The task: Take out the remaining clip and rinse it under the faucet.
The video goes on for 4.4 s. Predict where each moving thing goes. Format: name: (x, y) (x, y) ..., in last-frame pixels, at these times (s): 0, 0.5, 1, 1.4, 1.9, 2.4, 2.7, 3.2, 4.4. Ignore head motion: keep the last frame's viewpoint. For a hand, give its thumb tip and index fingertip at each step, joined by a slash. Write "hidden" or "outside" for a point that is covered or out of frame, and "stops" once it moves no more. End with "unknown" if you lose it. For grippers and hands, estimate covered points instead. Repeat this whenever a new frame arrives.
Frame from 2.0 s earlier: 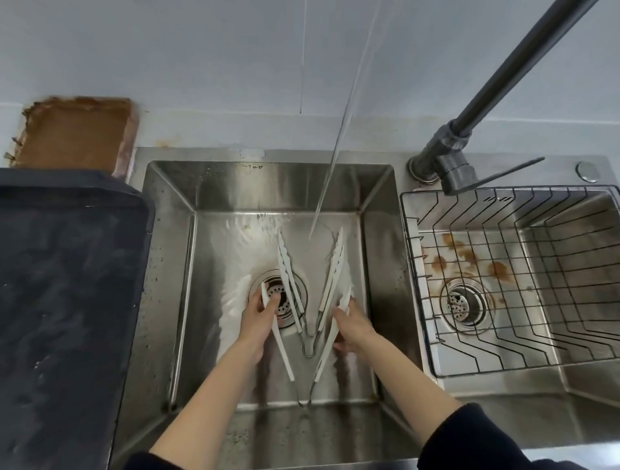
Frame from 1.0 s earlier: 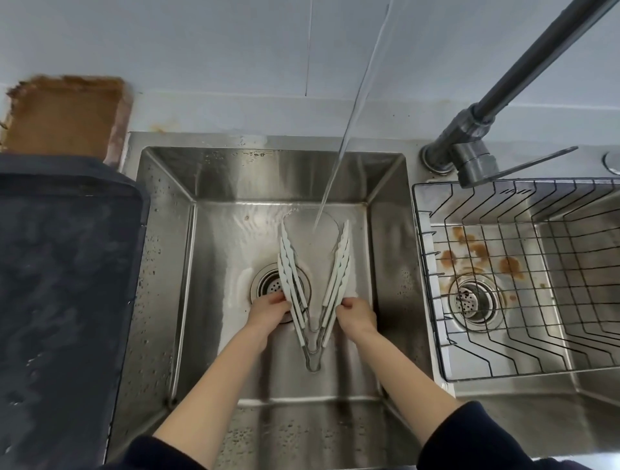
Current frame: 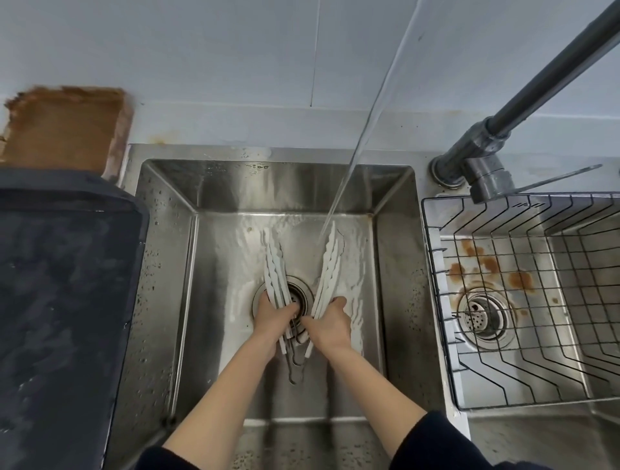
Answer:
nested white tongs: (299, 296) (319, 286) (365, 234) (386, 230) (380, 247) (359, 246) (339, 230) (340, 249) (396, 235)
left hand: (292, 309)/(295, 295) (311, 298)/(291, 273) (352, 198)/(355, 204) (388, 143)/(389, 142) (364, 134)/(368, 157) (297, 163)/(285, 128) (260, 164)/(258, 116) (276, 180)/(278, 168) (391, 97)/(373, 133)
right hand: (307, 316)/(327, 307) (316, 306)/(341, 291) (363, 267)/(365, 254) (377, 267)/(382, 261) (375, 277)/(377, 270) (368, 257)/(375, 242) (349, 183)/(361, 165) (345, 187)/(356, 155) (437, 164)/(440, 169)

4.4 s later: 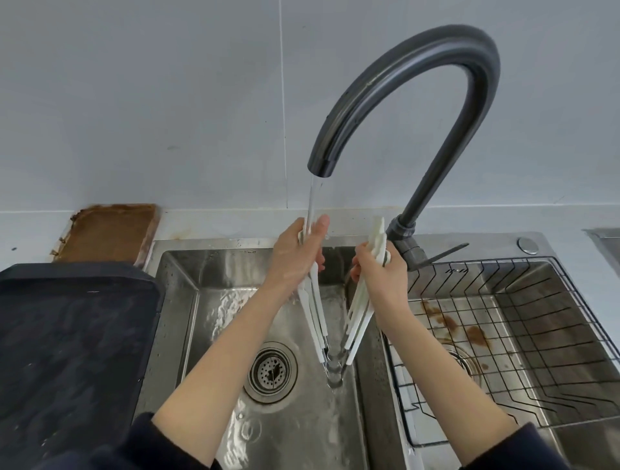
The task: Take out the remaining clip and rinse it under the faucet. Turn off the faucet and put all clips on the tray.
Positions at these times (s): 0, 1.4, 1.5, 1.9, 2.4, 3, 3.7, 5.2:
nested white tongs: (339, 296) (291, 269) (300, 268) (320, 271) (312, 273) (296, 293) (291, 299) (303, 322)
faucet lever handle: (447, 253) (447, 253) (447, 253) (447, 253) (447, 253) (447, 253) (450, 241) (442, 249)
left hand: (323, 212)/(318, 231) (292, 266)/(291, 284) (301, 262)/(295, 282) (309, 268)/(304, 286) (301, 274)/(291, 281) (292, 284)/(286, 299) (283, 283)/(282, 297) (298, 334)/(307, 339)
right hand: (361, 247)/(361, 251) (296, 207)/(305, 210) (310, 212)/(323, 206) (351, 259)/(356, 254) (352, 275)/(363, 267) (439, 256)/(462, 250) (449, 235)/(443, 233) (318, 328)/(311, 330)

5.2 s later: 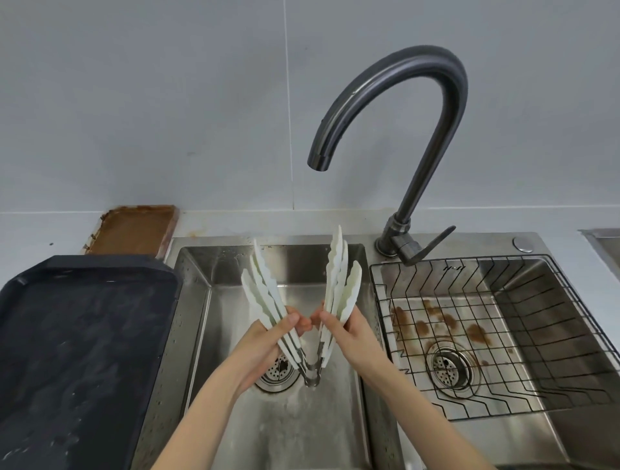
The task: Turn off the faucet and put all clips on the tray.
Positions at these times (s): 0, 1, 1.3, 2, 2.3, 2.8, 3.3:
nested white tongs: (305, 305) (312, 325) (282, 339) (132, 349) (88, 348) (95, 344) (98, 351)
left hand: (300, 314)/(308, 320) (300, 323)/(302, 315) (267, 333)/(271, 326) (110, 341)/(122, 328) (74, 339)/(83, 329) (82, 340)/(92, 331) (86, 343)/(76, 328)
right hand: (319, 310)/(312, 313) (328, 319)/(321, 318) (304, 335)/(294, 334) (153, 343)/(147, 342) (112, 341)/(105, 343) (107, 340)/(115, 335) (118, 340)/(148, 322)

